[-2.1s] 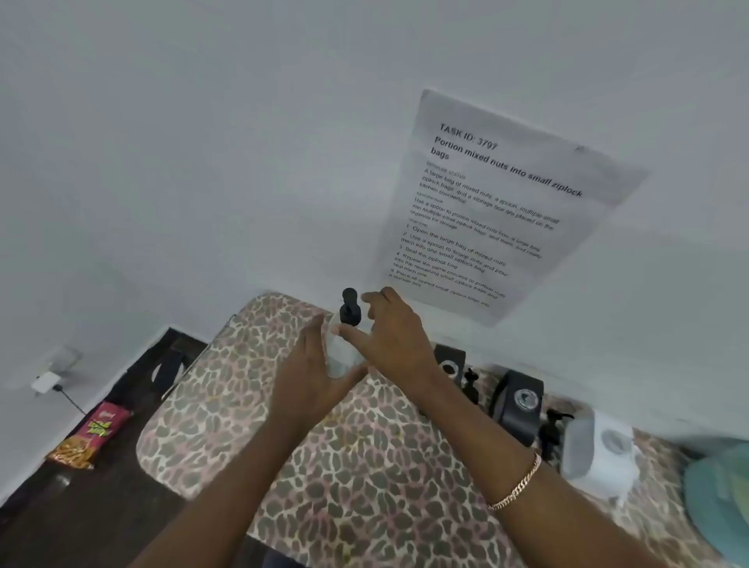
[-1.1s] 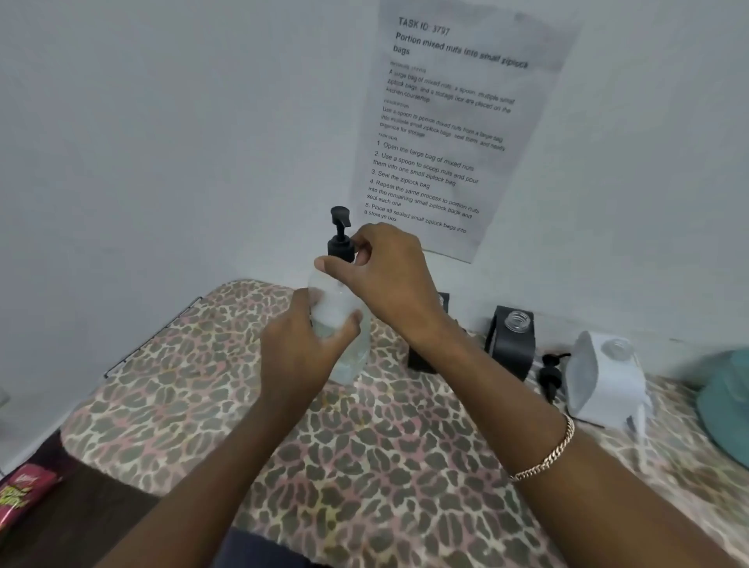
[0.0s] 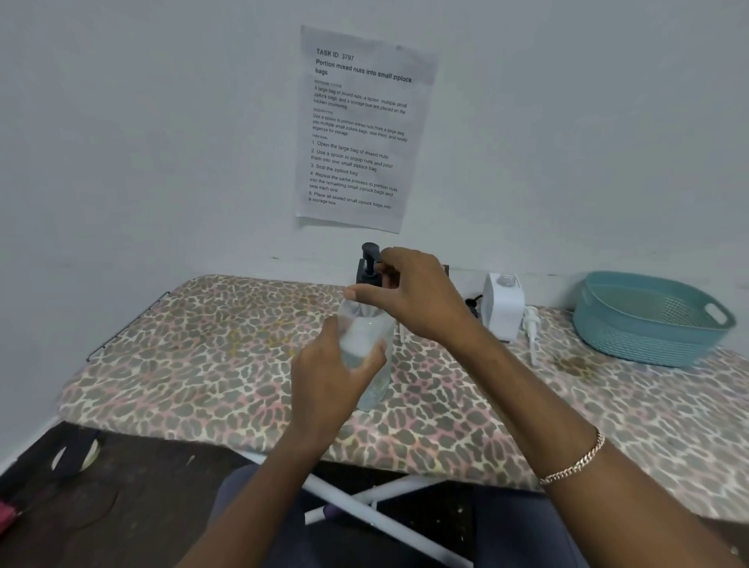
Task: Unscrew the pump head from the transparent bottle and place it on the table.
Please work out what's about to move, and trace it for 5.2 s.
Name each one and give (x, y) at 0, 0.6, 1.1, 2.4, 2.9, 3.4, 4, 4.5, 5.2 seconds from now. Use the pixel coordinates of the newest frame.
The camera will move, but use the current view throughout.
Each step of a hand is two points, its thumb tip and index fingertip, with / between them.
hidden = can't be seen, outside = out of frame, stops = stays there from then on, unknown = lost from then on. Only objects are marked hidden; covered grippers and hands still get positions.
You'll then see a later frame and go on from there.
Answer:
transparent plastic bottle: (366, 345) (367, 348) (372, 355) (374, 357) (374, 358) (372, 359) (373, 359) (374, 355) (367, 370)
black pump head with long tube: (370, 269) (372, 271) (379, 271) (382, 270) (383, 261) (384, 264) (383, 260) (408, 194) (425, 41)
left hand: (382, 338)/(346, 328) (381, 345)/(347, 328) (390, 345)/(354, 332) (390, 351)/(354, 335) (391, 350)/(354, 334) (390, 350)/(354, 334) (388, 350)/(353, 337) (386, 348)/(351, 330) (389, 337)/(326, 282)
right hand: (344, 289)/(387, 290) (351, 296)/(370, 269) (353, 297)/(377, 271) (354, 296)/(393, 281) (375, 282)/(390, 261) (389, 284)/(382, 266) (370, 290)/(381, 263) (398, 228)/(411, 194) (415, 86)/(428, 31)

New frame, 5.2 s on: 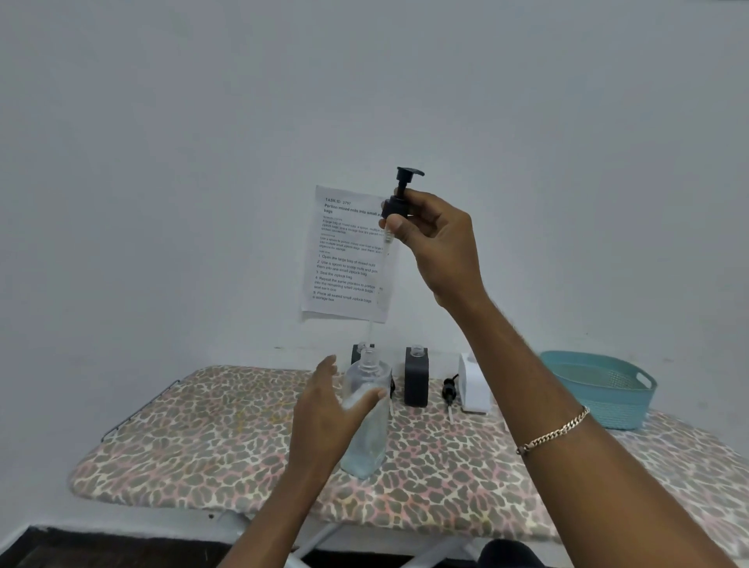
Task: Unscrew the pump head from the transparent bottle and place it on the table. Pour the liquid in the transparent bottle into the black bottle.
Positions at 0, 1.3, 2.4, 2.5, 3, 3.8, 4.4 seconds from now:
transparent plastic bottle: (366, 416) (359, 395) (359, 395) (359, 395) (362, 412) (327, 386) (316, 387)
black pump head with long tube: (398, 200) (261, 333) (252, 401) stops
left hand: (383, 386)/(333, 350) (248, 444)/(246, 447) (243, 430)/(236, 449) (256, 422)/(257, 437) (377, 423)/(340, 385) (336, 392)/(315, 382) (324, 400)/(304, 387)
right hand: (394, 224)/(399, 199) (250, 340)/(257, 345) (268, 384)/(269, 386) (272, 366)/(274, 356) (360, 353)/(376, 325) (330, 348)/(345, 339) (348, 370)/(379, 358)

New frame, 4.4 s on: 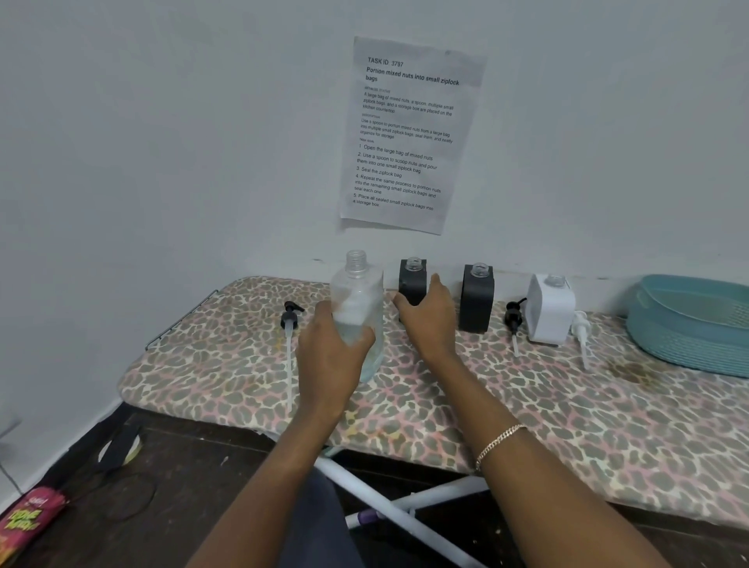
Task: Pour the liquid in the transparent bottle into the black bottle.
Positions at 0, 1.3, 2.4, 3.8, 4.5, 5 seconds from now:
transparent plastic bottle: (357, 314) (358, 318) (418, 346) (402, 343) stops
black square bottle: (412, 285) (487, 347) (496, 371) stops
left hand: (367, 328)/(343, 311) (373, 325)/(339, 307) (412, 371)/(406, 326) (401, 362)/(414, 316) (396, 359)/(416, 313) (393, 358)/(416, 312)
right hand: (395, 291)/(432, 277) (468, 367)/(480, 368) (488, 395)/(505, 371) (479, 398)/(494, 370) stops

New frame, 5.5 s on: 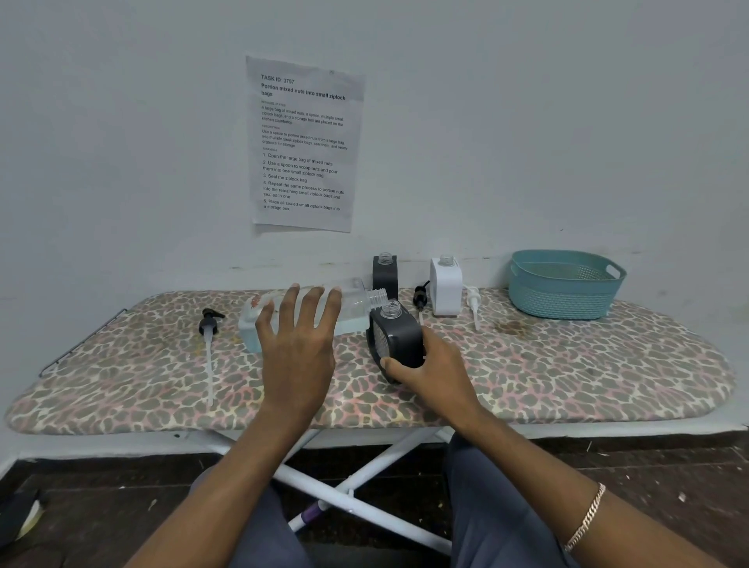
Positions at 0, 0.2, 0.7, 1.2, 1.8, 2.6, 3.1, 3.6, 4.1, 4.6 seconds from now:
right hand: (384, 359)/(398, 335) (385, 360)/(399, 338) (384, 359)/(398, 332) (386, 363)/(402, 328) (388, 373)/(406, 315) (392, 378)/(406, 322) stops

